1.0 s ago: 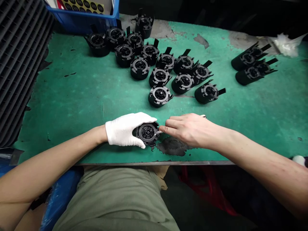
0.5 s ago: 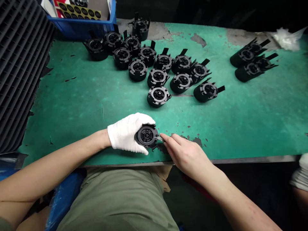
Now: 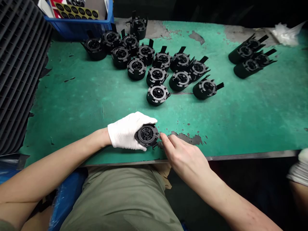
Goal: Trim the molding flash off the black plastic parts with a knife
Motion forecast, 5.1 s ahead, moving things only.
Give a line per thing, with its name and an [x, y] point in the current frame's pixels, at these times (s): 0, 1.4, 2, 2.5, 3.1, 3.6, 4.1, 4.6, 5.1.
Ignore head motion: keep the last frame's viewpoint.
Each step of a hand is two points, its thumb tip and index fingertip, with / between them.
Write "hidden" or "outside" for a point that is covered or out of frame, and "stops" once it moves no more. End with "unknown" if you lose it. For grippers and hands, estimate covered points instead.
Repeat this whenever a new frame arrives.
black round plastic part: [147, 135] [152, 135] [155, 141] [156, 140] [156, 139] [158, 136] stops
slim trimming knife: [161, 142] [176, 137] [165, 144] [165, 144] [172, 150] [175, 135] [170, 139] stops
left hand: [146, 151]/[155, 122] [154, 147]/[150, 118] [162, 152]/[156, 132] [161, 149]/[156, 132] [156, 147]/[160, 127] [155, 149]/[170, 123] stops
right hand: [175, 146]/[163, 134] [179, 143]/[174, 132] [172, 156]/[169, 141] [180, 158]/[170, 140] [185, 158]/[176, 143] [181, 141]/[175, 134] [186, 143]/[175, 135] [185, 140]/[174, 134] [183, 137]/[172, 133]

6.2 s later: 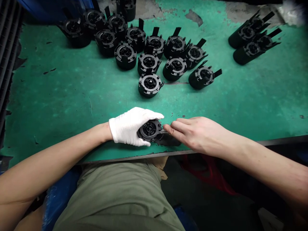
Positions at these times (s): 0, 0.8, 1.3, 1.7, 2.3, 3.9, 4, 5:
black round plastic part: [150, 130] [150, 126] [87, 55] [115, 87] [118, 118] [134, 131] [135, 131] [140, 130]
slim trimming knife: [163, 132] [158, 146] [184, 142] [182, 144] [162, 135] [159, 146] [157, 143] [154, 137]
left hand: [150, 143]/[164, 118] [156, 141]/[155, 112] [120, 98]/outside [134, 106]/[136, 69] [126, 136]/[115, 99] [138, 141]/[143, 122] unknown
right hand: [177, 132]/[166, 128] [168, 149]/[162, 144] [181, 146]/[178, 138] [179, 147]/[177, 140] [164, 143]/[160, 130] [158, 145]/[147, 139] [158, 144]/[144, 137] [155, 141]/[149, 125]

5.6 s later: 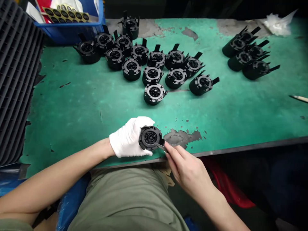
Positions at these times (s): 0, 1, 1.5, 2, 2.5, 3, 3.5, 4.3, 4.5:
black round plastic part: [151, 139] [151, 134] [151, 135] [152, 135] [148, 133] [148, 132] [147, 133] [149, 135] [149, 135]
slim trimming knife: [163, 148] [163, 142] [161, 144] [174, 128] [164, 129] [161, 131] [165, 132] [162, 135] [161, 135]
left hand: [153, 154]/[154, 123] [158, 151]/[156, 119] [157, 151]/[157, 119] [154, 150]/[155, 116] [156, 154]/[150, 115] [157, 148]/[150, 116] [154, 145]/[151, 114] [153, 150]/[157, 118] [153, 149]/[157, 118]
right hand: [168, 156]/[165, 143] [181, 155]/[166, 139] [178, 155]/[166, 141] [180, 135]/[174, 124] [172, 132]/[166, 126] [177, 138]/[166, 127] [175, 136]/[167, 129] [170, 137]/[165, 132] [171, 137]/[166, 133]

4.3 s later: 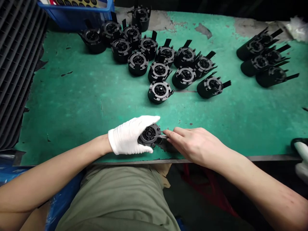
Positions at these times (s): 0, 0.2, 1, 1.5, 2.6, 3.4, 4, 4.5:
black round plastic part: [150, 135] [149, 135] [153, 132] [151, 131] [136, 138] [136, 138] [135, 136] [134, 134]
slim trimming knife: [163, 136] [162, 136] [181, 126] [226, 120] [160, 137] [150, 135] [158, 135] [157, 138]
left hand: [152, 151]/[160, 118] [152, 150]/[160, 118] [140, 139]/[145, 111] [157, 145]/[144, 111] [139, 156]/[141, 118] [140, 156]/[140, 121] [141, 155]/[138, 114] [143, 152]/[134, 116]
right hand: [171, 139]/[167, 134] [172, 139]/[168, 134] [183, 126]/[191, 132] [176, 121]/[190, 125] [162, 143]/[159, 135] [158, 140]/[152, 133] [162, 142]/[158, 134] [161, 145]/[156, 136]

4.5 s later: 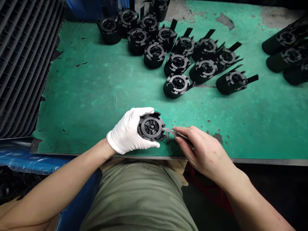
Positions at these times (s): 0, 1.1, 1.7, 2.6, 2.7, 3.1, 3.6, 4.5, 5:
black round plastic part: [151, 128] [155, 130] [155, 128] [155, 128] [154, 128] [155, 129] [155, 129] [157, 129] [157, 130]
slim trimming knife: [175, 133] [164, 137] [176, 127] [165, 127] [164, 127] [165, 127] [165, 128] [177, 118] [172, 119]
left hand: [159, 147]/[152, 109] [160, 147]/[154, 111] [162, 148]/[156, 109] [162, 146]/[156, 110] [162, 146]/[156, 110] [163, 146]/[156, 110] [162, 146]/[156, 110] [161, 146]/[159, 112] [159, 144]/[160, 113]
right hand: [180, 141]/[175, 131] [175, 151]/[169, 138] [192, 132]/[179, 125] [180, 122]/[168, 124] [180, 122]/[168, 124] [180, 124]/[169, 126] [180, 123]/[168, 125] [187, 123]/[179, 117] [185, 117]/[175, 116]

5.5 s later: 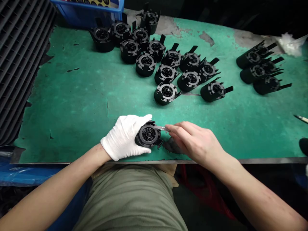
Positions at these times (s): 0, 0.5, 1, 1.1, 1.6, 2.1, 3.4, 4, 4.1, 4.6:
slim trimming knife: [163, 128] [161, 138] [161, 137] [160, 137] [160, 135] [170, 133] [159, 135] stops
left hand: [148, 149]/[151, 117] [157, 155]/[149, 129] [156, 156]/[149, 127] [157, 156]/[149, 128] [157, 155]/[149, 131] [149, 152]/[154, 122] [153, 160]/[152, 121] [153, 160]/[151, 121] stops
right hand: [174, 134]/[168, 127] [174, 149]/[164, 138] [177, 147]/[166, 136] [177, 146]/[165, 136] [178, 144]/[165, 136] [180, 144]/[173, 135] [179, 143]/[164, 134] [177, 141]/[165, 134] [176, 141]/[164, 134] [176, 138]/[163, 133]

